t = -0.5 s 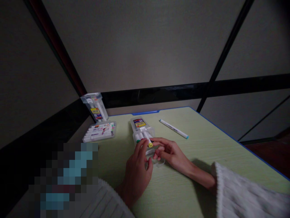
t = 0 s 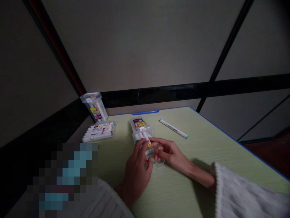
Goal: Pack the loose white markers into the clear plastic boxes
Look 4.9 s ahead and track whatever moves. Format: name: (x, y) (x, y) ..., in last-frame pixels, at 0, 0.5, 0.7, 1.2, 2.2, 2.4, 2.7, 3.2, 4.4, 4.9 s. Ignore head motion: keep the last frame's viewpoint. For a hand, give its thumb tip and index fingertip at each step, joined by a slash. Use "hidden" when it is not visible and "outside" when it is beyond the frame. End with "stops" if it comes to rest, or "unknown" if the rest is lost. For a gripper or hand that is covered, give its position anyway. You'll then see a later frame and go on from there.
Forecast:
white marker with light blue ends: (174, 128) (174, 128) (174, 128) (174, 128) (173, 128) (173, 128) (173, 129) (173, 127) (171, 136) (169, 152)
left hand: (146, 159)/(150, 142) (146, 158)/(150, 141) (146, 158)/(149, 142) (146, 158)/(148, 140) (152, 173)/(160, 177) (153, 176)/(161, 183) (153, 176)/(160, 184) (152, 175)/(160, 181) (149, 164)/(150, 159) (156, 168)/(155, 157)
right hand: (154, 153)/(147, 140) (155, 153)/(149, 141) (155, 153)/(148, 140) (154, 152)/(148, 141) (178, 128)/(177, 130) (176, 131)/(178, 131) (174, 132)/(179, 133) (174, 131)/(178, 136) (172, 127)/(177, 133) (170, 134)/(176, 141)

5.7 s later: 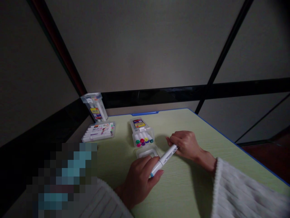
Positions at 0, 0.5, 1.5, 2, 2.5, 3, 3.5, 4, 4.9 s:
white marker with light blue ends: (165, 159) (166, 161) (165, 160) (164, 153) (163, 154) (162, 157) (163, 157) (163, 156) (167, 151)
left hand: (162, 169)/(162, 162) (161, 170)/(161, 169) (160, 169)/(159, 170) (155, 163)/(153, 171) (154, 163)/(150, 173) (151, 165)/(149, 174) (147, 165)/(149, 176) (149, 166)/(151, 175) (155, 162)/(159, 153)
right hand: (168, 139)/(174, 146) (168, 143)/(172, 149) (167, 142)/(173, 149) (171, 134)/(175, 141) (167, 139)/(174, 140) (170, 157)/(171, 147) (176, 150)/(174, 145) (173, 146)/(172, 144) (166, 161)/(159, 155)

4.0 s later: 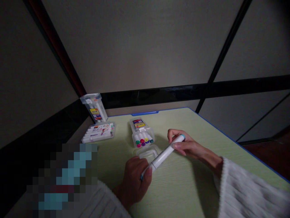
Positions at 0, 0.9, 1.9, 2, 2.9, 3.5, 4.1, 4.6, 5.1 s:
white marker with light blue ends: (163, 157) (167, 152) (161, 151) (161, 151) (162, 153) (169, 151) (175, 132) (173, 132) (172, 133)
left hand: (149, 167)/(151, 177) (155, 163)/(159, 154) (155, 164)/(158, 155) (155, 163)/(158, 155) (153, 166)/(157, 154) (159, 171)/(162, 157) (155, 166)/(162, 164) (155, 166)/(161, 167) (155, 166)/(162, 164)
right hand: (173, 147)/(172, 144) (166, 163)/(159, 156) (171, 129)/(166, 138) (172, 129)/(167, 139) (174, 132)/(168, 141) (177, 127)/(174, 138) (187, 120)/(183, 128) (186, 123)/(180, 128) (184, 125)/(179, 129)

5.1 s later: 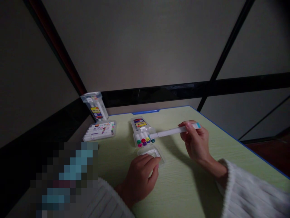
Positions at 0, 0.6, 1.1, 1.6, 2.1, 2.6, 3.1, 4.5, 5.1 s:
white marker with light blue ends: (174, 131) (174, 138) (169, 145) (166, 146) (163, 146) (159, 145) (159, 146) (155, 143) (153, 141)
left hand: (156, 165)/(163, 162) (156, 164)/(162, 165) (156, 164)/(163, 165) (157, 165)/(163, 167) (157, 164)/(162, 169) (157, 164)/(161, 170) (157, 164)/(160, 171) (157, 164)/(161, 170) (157, 164)/(163, 167)
right hand: (186, 123)/(181, 127) (179, 136)/(175, 139) (173, 153)/(169, 151) (167, 158)/(164, 154) (164, 160)/(162, 154) (163, 160)/(159, 152) (161, 160)/(163, 157) (160, 162)/(156, 149) (158, 158)/(152, 144)

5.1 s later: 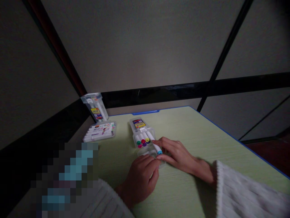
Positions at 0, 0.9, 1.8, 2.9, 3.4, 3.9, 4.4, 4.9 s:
white marker with light blue ends: (153, 141) (153, 141) (151, 139) (150, 136) stops
left hand: (157, 164)/(163, 168) (156, 165)/(163, 166) (151, 161)/(156, 150) (150, 159)/(154, 146) (149, 159)/(154, 146) (150, 160)/(155, 147) (150, 160)/(156, 149) (139, 150)/(139, 140)
right hand: (157, 159)/(152, 144) (162, 148)/(154, 145) (161, 148)/(151, 141) (160, 149)/(150, 139) (157, 149)/(149, 136) (157, 148)/(150, 137) (157, 149)/(150, 136) (162, 141)/(162, 146)

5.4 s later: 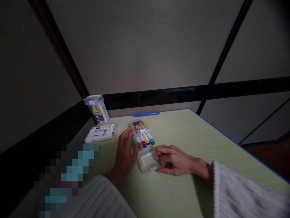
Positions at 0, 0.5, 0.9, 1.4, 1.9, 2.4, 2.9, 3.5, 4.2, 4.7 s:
clear plastic marker box with flip lid: (143, 134) (144, 135) (146, 140) stops
left hand: (135, 142)/(136, 130) (137, 145)/(142, 134) (140, 147)/(146, 137) (141, 150)/(147, 139) (149, 159)/(147, 142) (148, 155)/(146, 146) (148, 155)/(147, 146) (148, 155)/(147, 145) (149, 155)/(152, 146) (149, 155)/(152, 147)
right hand: (158, 171)/(164, 168) (159, 169)/(163, 166) (160, 171)/(157, 160) (159, 166)/(153, 149) (157, 158)/(154, 139) (157, 154)/(155, 144) (157, 153)/(154, 144) (157, 153)/(152, 145) (157, 154)/(150, 143) (160, 156)/(150, 148)

